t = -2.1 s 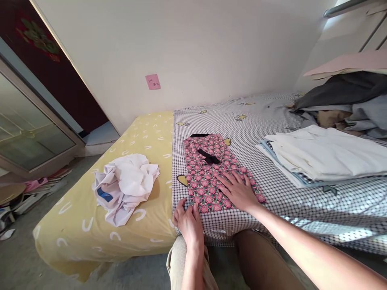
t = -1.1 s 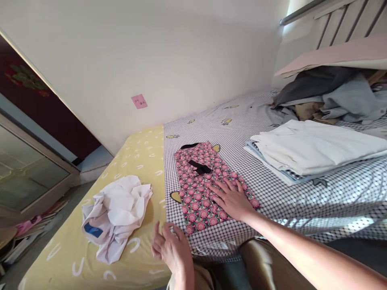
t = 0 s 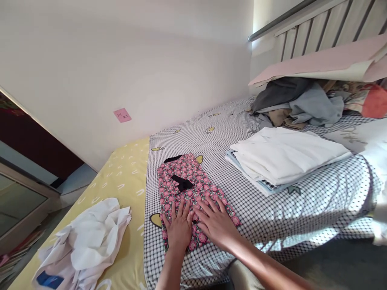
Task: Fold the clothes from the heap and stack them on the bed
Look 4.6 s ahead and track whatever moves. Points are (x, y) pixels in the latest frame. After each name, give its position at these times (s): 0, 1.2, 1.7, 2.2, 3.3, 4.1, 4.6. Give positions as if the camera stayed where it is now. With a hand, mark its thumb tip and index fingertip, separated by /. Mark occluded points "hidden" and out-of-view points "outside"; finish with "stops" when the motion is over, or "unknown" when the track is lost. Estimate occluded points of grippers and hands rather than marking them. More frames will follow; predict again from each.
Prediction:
left hand: (189, 213)/(188, 201) (187, 214)/(184, 201) (185, 215)/(183, 201) (185, 214)/(183, 201) (186, 214)/(184, 201) (182, 215)/(177, 206) (182, 215)/(178, 205)
right hand: (198, 224)/(192, 209) (213, 192)/(209, 189) (211, 189)/(213, 189) (214, 186)/(215, 191) (206, 193)/(201, 187) (219, 182)/(216, 178) (197, 211)/(189, 202)

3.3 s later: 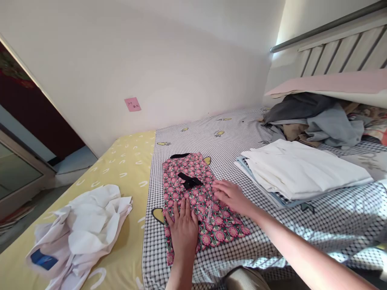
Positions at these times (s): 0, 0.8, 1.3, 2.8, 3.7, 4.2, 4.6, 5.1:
pink floral shirt with black collar: (195, 201) (197, 200) (193, 200) (195, 199) (192, 194) (207, 240) (198, 234) (195, 212)
left hand: (190, 213)/(189, 199) (186, 213)/(181, 203) (186, 213)/(182, 202) (173, 247)/(175, 227) (163, 224)/(170, 210) (164, 281)/(167, 250) (149, 226)/(162, 234) (155, 196)/(160, 195)
right hand: (214, 195)/(208, 187) (229, 186)/(225, 181) (202, 211)/(194, 200) (245, 224)/(227, 211) (232, 213)/(218, 206) (254, 249)/(253, 251) (231, 215)/(228, 218) (211, 178)/(208, 184)

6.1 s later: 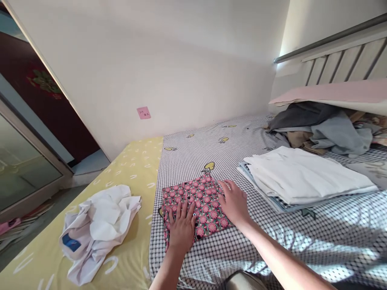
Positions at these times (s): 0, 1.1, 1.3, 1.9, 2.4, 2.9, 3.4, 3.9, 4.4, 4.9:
left hand: (191, 217)/(194, 204) (175, 224)/(170, 211) (173, 225)/(169, 213) (169, 223)/(165, 211) (176, 199)/(173, 191) (175, 200)/(170, 192) (169, 209)/(167, 200) (169, 212)/(166, 203) stops
right hand: (219, 192)/(215, 181) (197, 203)/(196, 193) (199, 203)/(197, 194) (205, 203)/(202, 193) (203, 202)/(202, 192) (204, 203)/(202, 191) (204, 202)/(203, 191) (222, 200)/(215, 197) (225, 194)/(222, 192) (224, 194)/(220, 194)

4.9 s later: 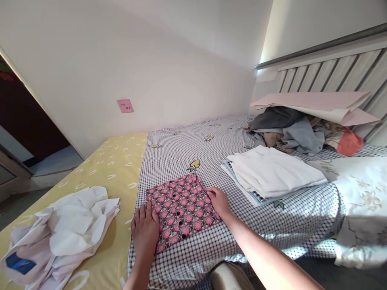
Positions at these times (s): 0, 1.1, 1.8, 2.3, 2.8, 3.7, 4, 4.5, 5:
pink floral shirt with black collar: (180, 209) (179, 210) (181, 210) (179, 212) (179, 212) (182, 208) (172, 196) (192, 187) (196, 198)
left hand: (152, 214)/(148, 204) (151, 213)/(147, 204) (152, 214)/(149, 205) (153, 215)/(150, 205) (135, 232)/(136, 219) (132, 234)/(128, 221) (131, 235)/(128, 221) (129, 234)/(126, 220) (130, 233)/(123, 223)
right hand: (208, 193)/(204, 192) (202, 191)/(204, 198) (208, 193)/(206, 192) (192, 199)/(189, 190) (193, 200)/(191, 190) (185, 224)/(166, 215) (173, 198)/(168, 194) (199, 185)/(199, 181) (211, 203)/(208, 198)

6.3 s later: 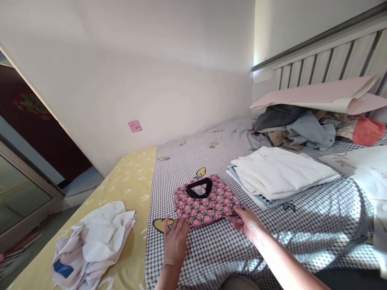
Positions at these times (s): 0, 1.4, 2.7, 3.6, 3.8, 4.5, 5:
pink floral shirt with black collar: (204, 203) (209, 223) stops
left hand: (183, 228)/(189, 222) (197, 223)/(189, 212) (192, 226)/(189, 213) stops
right hand: (230, 206)/(234, 205) (220, 214)/(218, 201) (218, 193)/(207, 185) (211, 191)/(212, 193) (213, 197)/(211, 193) unknown

